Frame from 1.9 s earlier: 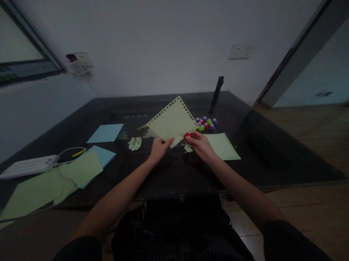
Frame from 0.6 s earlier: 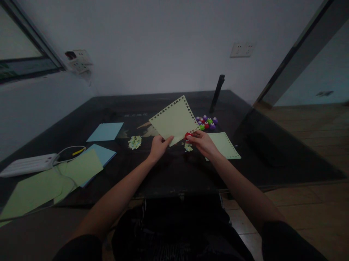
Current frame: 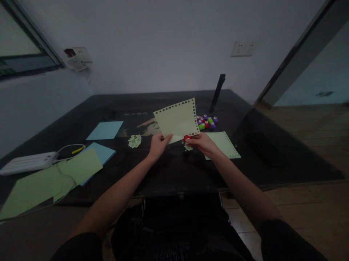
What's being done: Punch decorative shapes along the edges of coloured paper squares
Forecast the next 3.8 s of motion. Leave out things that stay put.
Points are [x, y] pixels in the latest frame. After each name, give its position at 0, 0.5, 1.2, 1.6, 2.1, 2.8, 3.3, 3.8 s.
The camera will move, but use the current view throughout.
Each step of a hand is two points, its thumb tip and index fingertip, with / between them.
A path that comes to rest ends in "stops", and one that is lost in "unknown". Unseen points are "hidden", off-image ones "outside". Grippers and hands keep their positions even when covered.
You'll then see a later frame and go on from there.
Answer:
light green paper square with punched edges: [177, 121] [173, 118] [171, 118] [170, 118] [171, 119] [171, 117] [178, 120] [179, 121]
small red craft punch: [187, 139] [188, 138] [193, 136] [201, 126] [224, 120] [222, 122] stops
right hand: [186, 141]/[186, 137] [187, 141]/[188, 135] [190, 133]/[190, 133] [197, 128]/[197, 125] [220, 121]/[220, 120] [207, 126]/[207, 125] [188, 137]/[189, 138] [192, 134]/[192, 135]

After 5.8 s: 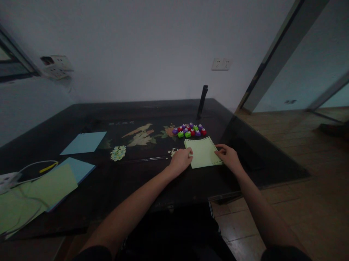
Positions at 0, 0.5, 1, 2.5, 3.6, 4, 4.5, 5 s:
left hand: [191, 157]/[193, 155] [186, 152]/[187, 151] [166, 150]/[168, 150] [169, 153]/[171, 153] [170, 153]/[173, 152] [167, 149]/[170, 149] [168, 151]/[171, 150] [173, 154]/[177, 150]
right hand: [216, 152]/[215, 148] [218, 151]/[217, 145] [196, 145]/[195, 144] [193, 147]/[190, 146] [194, 146]/[191, 146] [199, 141]/[197, 140] stops

